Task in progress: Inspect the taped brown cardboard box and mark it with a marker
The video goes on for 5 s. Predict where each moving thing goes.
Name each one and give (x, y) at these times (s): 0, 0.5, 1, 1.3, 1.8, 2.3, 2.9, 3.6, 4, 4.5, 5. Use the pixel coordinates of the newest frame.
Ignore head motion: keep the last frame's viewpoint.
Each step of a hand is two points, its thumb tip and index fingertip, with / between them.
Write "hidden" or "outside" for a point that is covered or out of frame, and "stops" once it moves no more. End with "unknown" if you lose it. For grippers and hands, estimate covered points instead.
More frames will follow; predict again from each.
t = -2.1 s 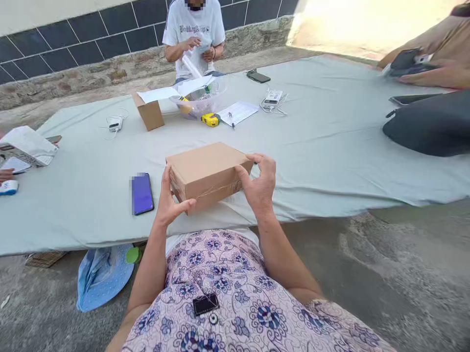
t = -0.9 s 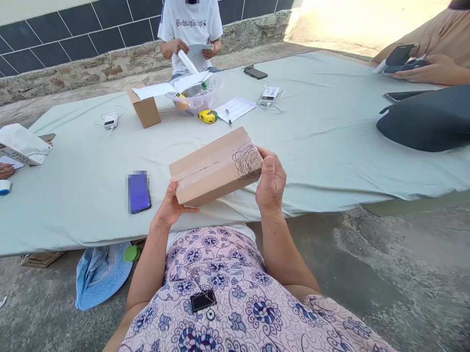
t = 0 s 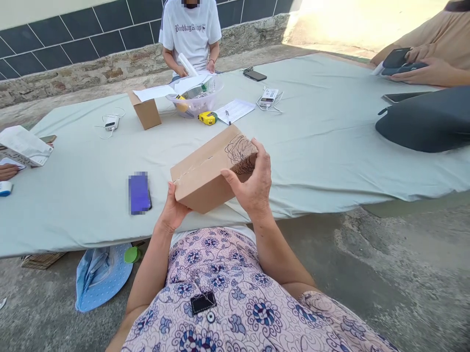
taped brown cardboard box with scribbles: (214, 168) (203, 175) (208, 171) (207, 166) (206, 174) (211, 170) (202, 156) (197, 155) (198, 153) (199, 161) (199, 161)
left hand: (170, 178)/(190, 175) (155, 184)/(167, 164) (199, 193)/(172, 167) (202, 195)/(172, 169) (163, 185)/(169, 173) (167, 178)/(184, 179) (165, 181)/(183, 175) (166, 183)/(188, 183) (169, 185)/(195, 184) (173, 187)/(197, 185) (173, 188)/(197, 185)
right hand: (220, 169)/(249, 137) (227, 165)/(237, 150) (204, 180)/(241, 142) (196, 186)/(231, 146) (246, 158)/(247, 151) (234, 167)/(252, 138) (216, 176)/(228, 147) (204, 186)/(211, 158) (205, 186)/(207, 166) (208, 179)/(211, 166) (203, 180)/(210, 166)

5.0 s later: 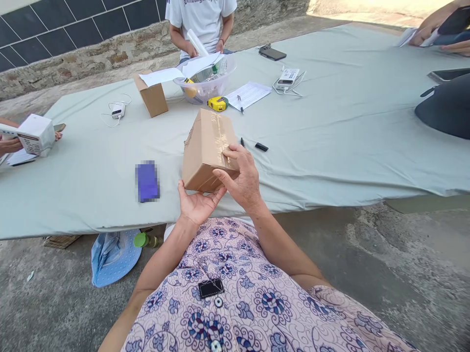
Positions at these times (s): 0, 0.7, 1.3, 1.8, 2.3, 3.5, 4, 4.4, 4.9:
taped brown cardboard box with scribbles: (209, 150) (197, 142) (222, 162) (212, 165) (217, 169) (226, 174) (234, 158) (208, 145) (209, 152)
left hand: (181, 178)/(205, 175) (171, 174)/(191, 172) (174, 184)/(184, 168) (167, 177)/(180, 169) (174, 177)/(184, 173) (198, 166)/(193, 142) (216, 163)/(190, 134) (234, 170)/(183, 139) (229, 174)/(190, 146)
right hand: (213, 169)/(220, 154) (215, 178)/(224, 150) (276, 147)/(267, 133) (251, 156)/(254, 144) (279, 142)/(273, 142) unknown

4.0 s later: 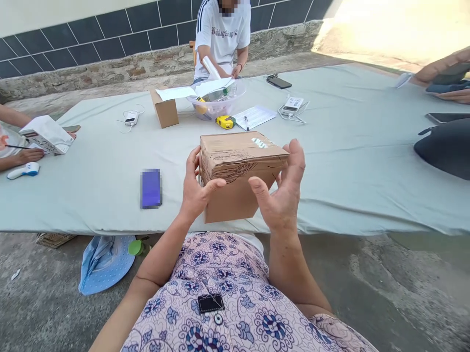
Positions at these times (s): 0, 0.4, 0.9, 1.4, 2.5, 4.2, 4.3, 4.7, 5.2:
taped brown cardboard box with scribbles: (241, 174) (215, 163) (216, 167) (225, 170) (250, 186) (215, 170) (209, 160) (210, 145) (214, 143)
left hand: (223, 177)/(200, 147) (240, 186)/(194, 152) (234, 188)/(199, 158) (235, 195)/(200, 165) (230, 201)/(202, 165) (217, 184)/(184, 156) (215, 176)/(183, 150) (223, 167)/(192, 140) (140, 188)/(136, 190)
right hand: (250, 179)/(290, 140) (225, 195)/(268, 144) (225, 180)/(248, 145) (228, 179)/(259, 141) (227, 178)/(270, 135) (241, 170)/(266, 139) (236, 170)/(259, 144) (229, 175)/(247, 156) (225, 180)/(233, 162)

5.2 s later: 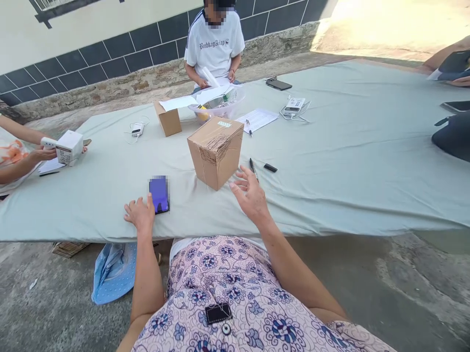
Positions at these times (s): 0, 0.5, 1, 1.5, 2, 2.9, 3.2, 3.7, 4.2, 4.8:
smartphone with purple screen: (159, 195) (171, 193) (173, 192) (178, 189) (189, 183) (218, 185) (216, 186) (197, 184) (159, 198) (163, 201)
left hand: (148, 196)/(144, 198) (158, 192)/(160, 196) (159, 191)/(164, 198) (169, 181)/(169, 186) (174, 186)/(170, 187) (199, 189)/(194, 190) (198, 190)/(192, 191) (182, 189)/(177, 191) (149, 200)/(146, 200) (159, 191)/(156, 188)
right hand: (230, 184)/(238, 166) (220, 193)/(222, 177) (215, 204)/(212, 191) (216, 204)/(214, 187) (217, 204)/(210, 191) (221, 226)/(216, 205) (218, 226)/(214, 204) (237, 185)/(231, 182) (247, 176)/(250, 169) (286, 146)/(277, 143)

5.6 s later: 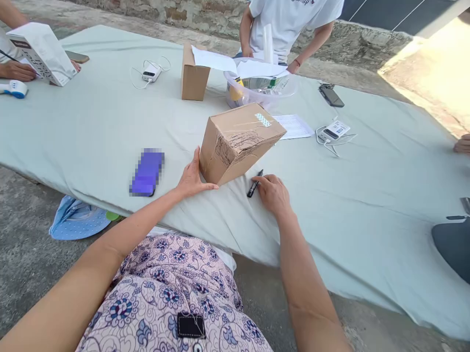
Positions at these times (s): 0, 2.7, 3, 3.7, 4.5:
taped brown cardboard box with scribbles: (237, 143) (252, 149) (246, 144) (234, 148) (231, 151)
left hand: (218, 190)/(196, 146) (217, 185)/(205, 148) (215, 186)/(202, 147) (213, 185)/(198, 148) (200, 200)/(197, 178)

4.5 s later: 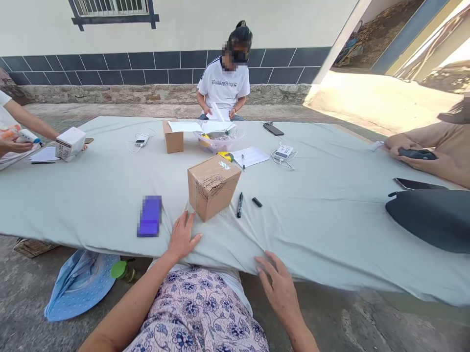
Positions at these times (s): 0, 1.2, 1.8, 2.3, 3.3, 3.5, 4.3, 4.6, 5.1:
taped brown cardboard box with scribbles: (214, 187) (216, 184) (195, 183) (217, 191) (217, 197) (226, 186) (212, 195) (211, 196) (207, 197)
left hand: (200, 233)/(193, 214) (212, 218)/(185, 190) (198, 214)/(187, 195) (210, 221)/(197, 201) (187, 186)/(181, 183) (197, 177)/(190, 177) (186, 200)/(183, 200) (178, 203)/(182, 198) (175, 203)/(180, 196)
right hand: (261, 269)/(255, 260) (234, 224)/(233, 216) (217, 219)/(236, 201) (225, 223)/(230, 206) (225, 228)/(234, 210) (235, 206)/(238, 194) unknown

